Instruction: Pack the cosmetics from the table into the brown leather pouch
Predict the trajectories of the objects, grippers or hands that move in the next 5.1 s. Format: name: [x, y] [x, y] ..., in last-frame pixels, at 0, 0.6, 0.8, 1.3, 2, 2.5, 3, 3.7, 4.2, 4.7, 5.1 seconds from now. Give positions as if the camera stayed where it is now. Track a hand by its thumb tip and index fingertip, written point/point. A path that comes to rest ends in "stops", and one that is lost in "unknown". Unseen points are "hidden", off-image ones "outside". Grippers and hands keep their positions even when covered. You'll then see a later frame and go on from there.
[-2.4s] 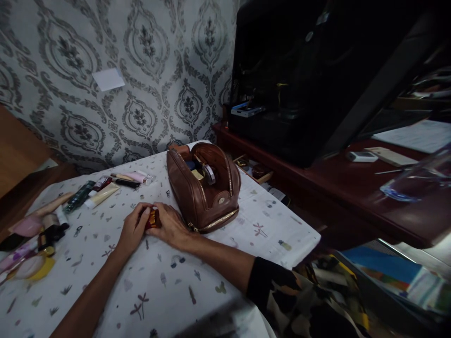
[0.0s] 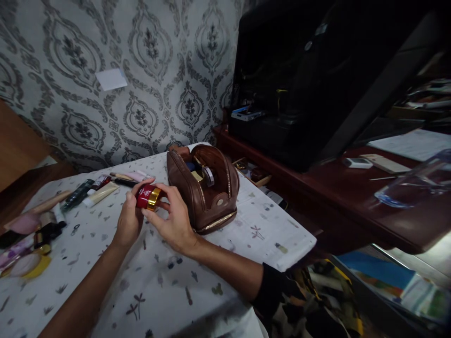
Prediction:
red cosmetic jar with gold lid: [148, 197] [165, 176] [170, 170] [191, 161] [199, 184] hidden hidden [202, 190] stops
brown leather pouch: [204, 189] [204, 189] [204, 189] [201, 199] [197, 198] [195, 198] [195, 198] [195, 195] stops
left hand: [128, 191]/[151, 181] [157, 195]/[178, 183] [180, 206]/[190, 190] [193, 206]/[193, 196] [191, 206]/[193, 198] [192, 207]/[193, 198] stops
right hand: [142, 211]/[151, 185] [158, 186]/[172, 163] [164, 179]/[177, 158] [188, 170]/[193, 148] [199, 192]/[196, 184] [198, 188]/[195, 187] [206, 201]/[200, 201] [207, 209]/[207, 210] unknown

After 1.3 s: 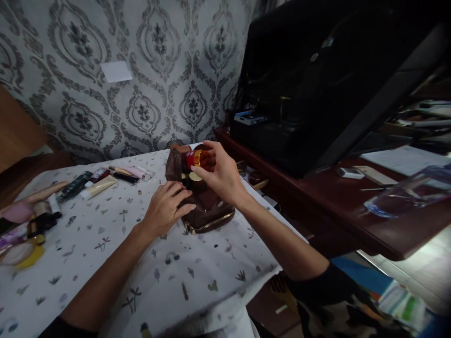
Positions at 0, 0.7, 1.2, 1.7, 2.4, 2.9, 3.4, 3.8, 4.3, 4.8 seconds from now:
red cosmetic jar with gold lid: [194, 160] [199, 184] hidden hidden [201, 189] [202, 189] [202, 188] [203, 188] [201, 185] [203, 189]
brown leather pouch: [203, 197] [202, 195] [200, 195] [200, 195] [201, 192] [200, 192] [201, 192] [201, 191] stops
right hand: [192, 168]/[198, 147] [200, 191]/[197, 182] [198, 187]/[196, 185] [206, 200]/[200, 200] [207, 208]/[206, 209] unknown

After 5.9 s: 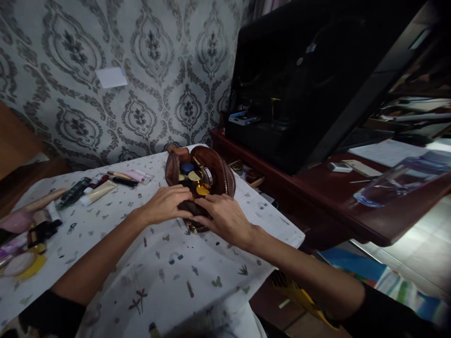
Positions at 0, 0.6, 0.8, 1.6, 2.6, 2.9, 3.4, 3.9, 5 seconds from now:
left hand: [196, 216]/[192, 202] [171, 174]/[184, 170] [169, 176]/[178, 175] [174, 169]/[172, 175] [170, 175]/[184, 172] [169, 176]/[187, 167] [174, 176]/[197, 170] [173, 182]/[194, 177] [124, 201]/[121, 183]
right hand: [194, 218]/[196, 206] [188, 215]/[197, 202] [195, 209]/[195, 199] [198, 210]/[191, 205] [196, 210]/[199, 203] [200, 215]/[200, 196] [196, 201]/[200, 186] [190, 205]/[201, 190] [191, 209]/[193, 191]

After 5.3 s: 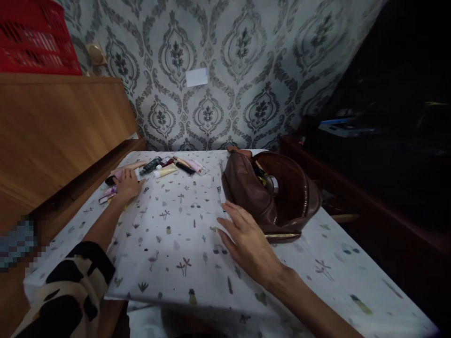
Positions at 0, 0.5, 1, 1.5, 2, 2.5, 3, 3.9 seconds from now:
pink egg-shaped case: [120, 174] [120, 174] [130, 174] [139, 175] [140, 178] [153, 187] [174, 194] [202, 205]
foundation bottle with black cap: hidden [148, 180] [138, 193] stops
left hand: [145, 178]/[136, 169] [147, 176]/[145, 168] unknown
right hand: [222, 227]/[217, 221] [186, 230]/[186, 231] [184, 229]/[181, 231] [185, 231]/[181, 232] [185, 233]/[182, 233] [185, 232]/[182, 233] [187, 229]/[183, 228] [194, 218]/[201, 199]

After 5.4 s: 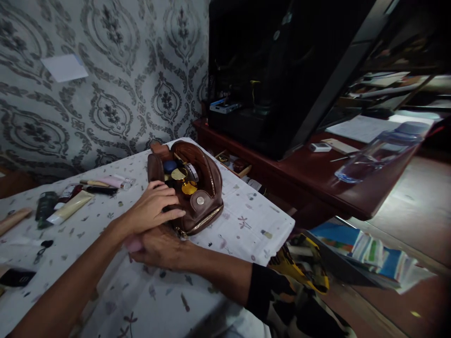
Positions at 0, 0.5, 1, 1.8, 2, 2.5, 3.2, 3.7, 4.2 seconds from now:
pink egg-shaped case: [134, 245] [134, 248] [151, 197] hidden hidden hidden hidden hidden hidden
left hand: [185, 211]/[177, 212] [172, 201]/[172, 212] [173, 213]/[177, 204] [181, 220]/[183, 205] stops
right hand: [131, 258]/[134, 242] [138, 263]/[119, 249] [154, 204]/[148, 185] [188, 200]/[192, 197] [187, 199]/[192, 197] [189, 200]/[189, 207] [191, 208]/[185, 201] [190, 203]/[191, 186] unknown

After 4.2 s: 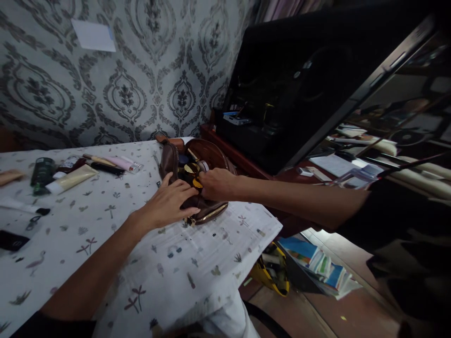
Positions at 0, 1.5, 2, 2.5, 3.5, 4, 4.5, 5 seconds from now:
cream tube with white cap: [73, 179] [73, 179] [73, 179] [73, 179] [96, 183] [110, 184] [110, 189] [110, 189]
dark green bottle: [42, 175] [42, 175] [42, 175] [42, 175] [42, 175] [42, 175] [48, 166] [43, 170]
left hand: [198, 208]/[198, 196] [199, 210]/[203, 194] [201, 209]/[204, 193] [196, 210]/[201, 185] [74, 176]/[74, 172] [106, 182]/[105, 182] [73, 171]/[58, 166] [48, 183]/[40, 177]

